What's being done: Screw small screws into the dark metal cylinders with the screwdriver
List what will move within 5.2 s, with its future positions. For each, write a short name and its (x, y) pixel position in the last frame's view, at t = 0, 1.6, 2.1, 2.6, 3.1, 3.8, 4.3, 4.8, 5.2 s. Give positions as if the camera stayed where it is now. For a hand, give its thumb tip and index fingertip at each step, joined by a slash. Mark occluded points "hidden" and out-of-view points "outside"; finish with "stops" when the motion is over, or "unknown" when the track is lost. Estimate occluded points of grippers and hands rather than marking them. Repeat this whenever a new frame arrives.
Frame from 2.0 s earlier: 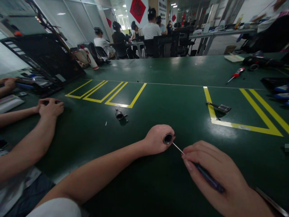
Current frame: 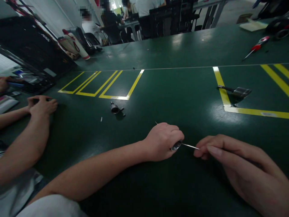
dark metal cylinder: (175, 145) (171, 141) (168, 131) (169, 133) (170, 134) (170, 133) (169, 133) (168, 129) (171, 133)
purple-handled screwdriver: (221, 155) hidden (208, 155) (206, 146) (209, 144) (211, 147) (217, 151) (225, 153) (203, 163)
left hand: (178, 144)/(179, 144) (179, 143)/(178, 142) (180, 131)/(173, 132) (182, 133)/(175, 135) (174, 131)/(174, 134) (173, 131)/(173, 133) (171, 130)/(172, 131) (175, 134)/(173, 128) (174, 135)/(174, 134)

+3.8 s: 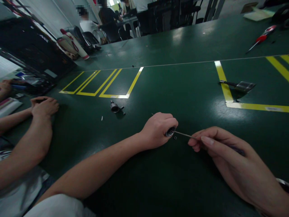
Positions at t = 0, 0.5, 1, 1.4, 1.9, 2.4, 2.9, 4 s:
dark metal cylinder: (170, 131) (169, 130) (168, 127) (171, 130) (171, 134) (171, 136) (170, 133) (164, 129)
purple-handled screwdriver: (211, 143) (218, 148) (226, 149) (203, 160) (213, 143) (211, 151) (212, 141) (208, 146)
left hand: (173, 129)/(173, 130) (171, 127)/(172, 129) (175, 132)/(173, 126) (175, 132)/(174, 132) (175, 134)/(175, 136) (173, 131)/(172, 134) (174, 131)/(172, 134) (171, 134)/(173, 133)
right hand: (202, 137)/(195, 140) (205, 143)/(203, 147) (216, 143)/(212, 147) (194, 163)/(185, 155) (204, 136)/(197, 142) (198, 149)/(191, 149) (205, 133)/(199, 139) (196, 140)/(193, 149)

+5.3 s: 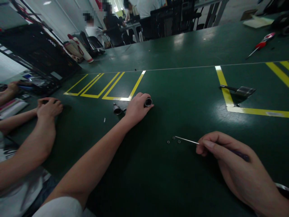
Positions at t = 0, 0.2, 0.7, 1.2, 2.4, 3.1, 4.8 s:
dark metal cylinder: (148, 102) (146, 101) (147, 102) (149, 99) (154, 106) (170, 158) (168, 161)
purple-handled screwdriver: (213, 148) (213, 148) (211, 148) (210, 148) (211, 142) (225, 154) hidden
left hand: (152, 105)/(150, 99) (151, 104)/(149, 95) (152, 105)/(149, 93) (121, 103)/(124, 104) (156, 111)/(159, 102) (175, 175)/(177, 145) (170, 164)/(177, 150)
right hand: (203, 140)/(200, 146) (202, 141)/(200, 147) (202, 141)/(199, 147) (203, 142)/(199, 147) (203, 138)/(198, 140) (205, 149)/(205, 155) unknown

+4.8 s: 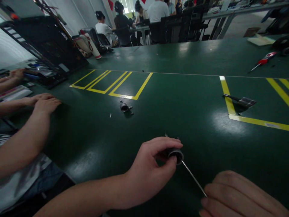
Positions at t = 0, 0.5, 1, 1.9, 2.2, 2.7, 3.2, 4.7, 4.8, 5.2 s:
dark metal cylinder: (175, 156) (172, 151) (170, 138) (171, 142) (167, 138) (168, 140) (170, 142) (168, 145) stops
purple-handled screwdriver: hidden hidden (215, 147) (230, 186) (215, 150) (219, 158) hidden (193, 187) stops
small metal washer: (177, 138) (177, 138) (177, 138) (177, 138) (177, 138) (184, 146) hidden hidden hidden hidden
left hand: (177, 159)/(184, 147) (176, 155)/(181, 143) (174, 149)/(171, 128) (172, 149)/(173, 132) (169, 144)/(169, 128) (170, 146)/(171, 130) (172, 147)/(171, 134) (171, 148)/(170, 142) stops

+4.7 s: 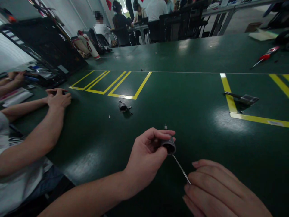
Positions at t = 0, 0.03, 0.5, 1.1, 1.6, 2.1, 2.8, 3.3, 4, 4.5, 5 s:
dark metal cylinder: (168, 146) (168, 146) (169, 146) (157, 136) (159, 131) (164, 134) (170, 146) (168, 146) (168, 145) (173, 117) (176, 113)
purple-handled screwdriver: (194, 190) (194, 191) (193, 189) (219, 149) (194, 146) (219, 169) (202, 177) (198, 183) (200, 179) (234, 134) (217, 127)
left hand: (171, 149)/(169, 142) (171, 148)/(169, 142) (172, 148)/(170, 142) (161, 136)/(158, 131) (163, 136)/(158, 123) (167, 138)/(168, 123) (168, 144)/(178, 136) (165, 142)/(177, 137) (166, 144)/(176, 138) (176, 126)/(175, 115) (183, 117)/(179, 114)
right hand: (195, 190)/(185, 199) (195, 189)/(184, 198) (189, 185)/(183, 196) (209, 148)/(204, 152) (187, 145)/(188, 154) (213, 174)/(210, 180) (200, 176)/(193, 183) (194, 178)/(185, 186) (199, 177)/(189, 180) (227, 128)/(219, 131) (212, 123)/(200, 126)

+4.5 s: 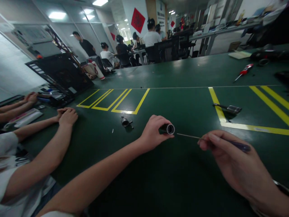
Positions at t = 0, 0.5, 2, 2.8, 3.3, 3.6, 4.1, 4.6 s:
dark metal cylinder: (169, 129) (172, 125) (175, 131) (176, 133) (177, 133) (177, 135) (176, 132) (174, 130)
purple-handled screwdriver: (215, 141) (204, 136) (206, 138) (206, 137) (202, 147) (209, 141) (207, 142) (201, 139)
left hand: (172, 137)/(171, 127) (179, 128)/(176, 126) (182, 133)/(178, 132) (183, 135)/(179, 133) (184, 135)/(178, 134) (184, 137)/(179, 135) (183, 135)/(178, 133) (182, 133)/(176, 132)
right hand: (209, 136)/(204, 140) (199, 133)/(191, 136) (201, 132)/(194, 136) (201, 132)/(195, 137) (196, 145)/(192, 153) (202, 135)/(196, 143) (199, 137)/(195, 144) (197, 135)/(190, 140)

